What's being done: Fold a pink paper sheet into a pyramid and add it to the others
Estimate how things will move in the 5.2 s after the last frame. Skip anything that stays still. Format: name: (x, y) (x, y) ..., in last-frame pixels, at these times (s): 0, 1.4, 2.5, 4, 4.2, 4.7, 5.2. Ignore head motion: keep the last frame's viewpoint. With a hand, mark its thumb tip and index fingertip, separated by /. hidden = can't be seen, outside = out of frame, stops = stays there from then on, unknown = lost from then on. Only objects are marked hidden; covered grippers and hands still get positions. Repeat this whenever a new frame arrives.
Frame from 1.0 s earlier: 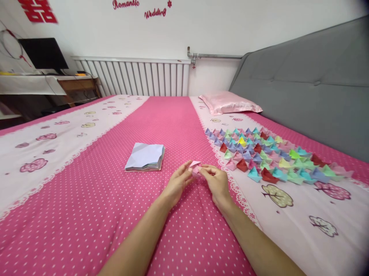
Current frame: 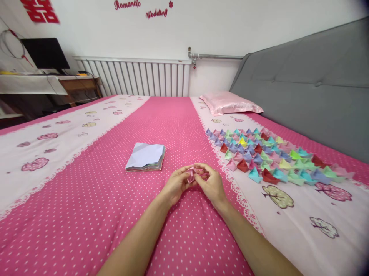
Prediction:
pink origami pyramid: (191, 175) (194, 182) (194, 183) (189, 173) (189, 170) (194, 172) (189, 170)
left hand: (194, 174)/(196, 167) (200, 179)/(202, 171) (199, 179)/(202, 173) (192, 171)/(193, 166) (193, 171)/(194, 164) (195, 170)/(198, 164) (193, 171)/(192, 163)
right hand: (196, 174)/(195, 164) (199, 173)/(193, 167) (200, 173)/(194, 171) (198, 176)/(190, 171) (193, 176)/(191, 171) (200, 173)/(196, 170) (196, 174)/(194, 163)

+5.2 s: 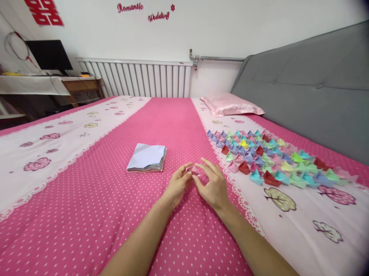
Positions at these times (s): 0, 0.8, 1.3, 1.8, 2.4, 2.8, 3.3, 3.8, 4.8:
pink origami pyramid: (191, 171) (192, 177) (187, 177) (190, 179) stops
left hand: (194, 172)/(194, 164) (188, 182)/(189, 168) (177, 174)/(181, 165) (184, 178)/(188, 177) stops
right hand: (198, 175)/(196, 164) (201, 182)/(193, 172) (199, 181)/(190, 172) (198, 182)/(189, 174) (197, 183)/(189, 178) (197, 182)/(190, 182) stops

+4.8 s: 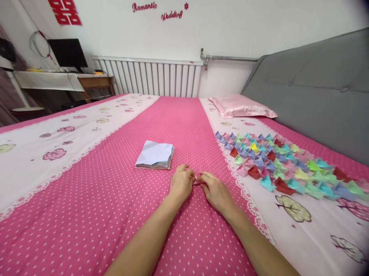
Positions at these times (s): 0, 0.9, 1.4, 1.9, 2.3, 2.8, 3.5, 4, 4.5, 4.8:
pink origami pyramid: (197, 179) (203, 169) (265, 195) (255, 173) (254, 182) stops
left hand: (191, 176)/(195, 178) (177, 194)/(175, 179) unknown
right hand: (204, 183)/(196, 182) (212, 179)/(207, 177) (281, 207)/(271, 204) (267, 180)/(260, 175) (273, 239)/(270, 219) (278, 244)/(274, 222) (259, 226)/(256, 210) (166, 164)/(165, 156) (166, 164)/(166, 158) (166, 156)/(165, 156)

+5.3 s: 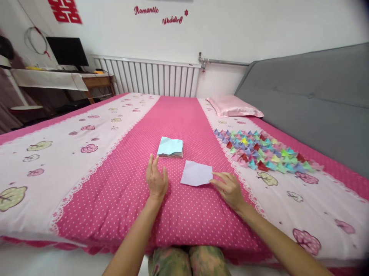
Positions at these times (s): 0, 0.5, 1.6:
left hand: (165, 167)/(159, 156) (206, 177)/(208, 165) (186, 174)/(184, 165)
right hand: (214, 182)/(210, 181) (201, 159)/(204, 153) (204, 175)/(209, 166)

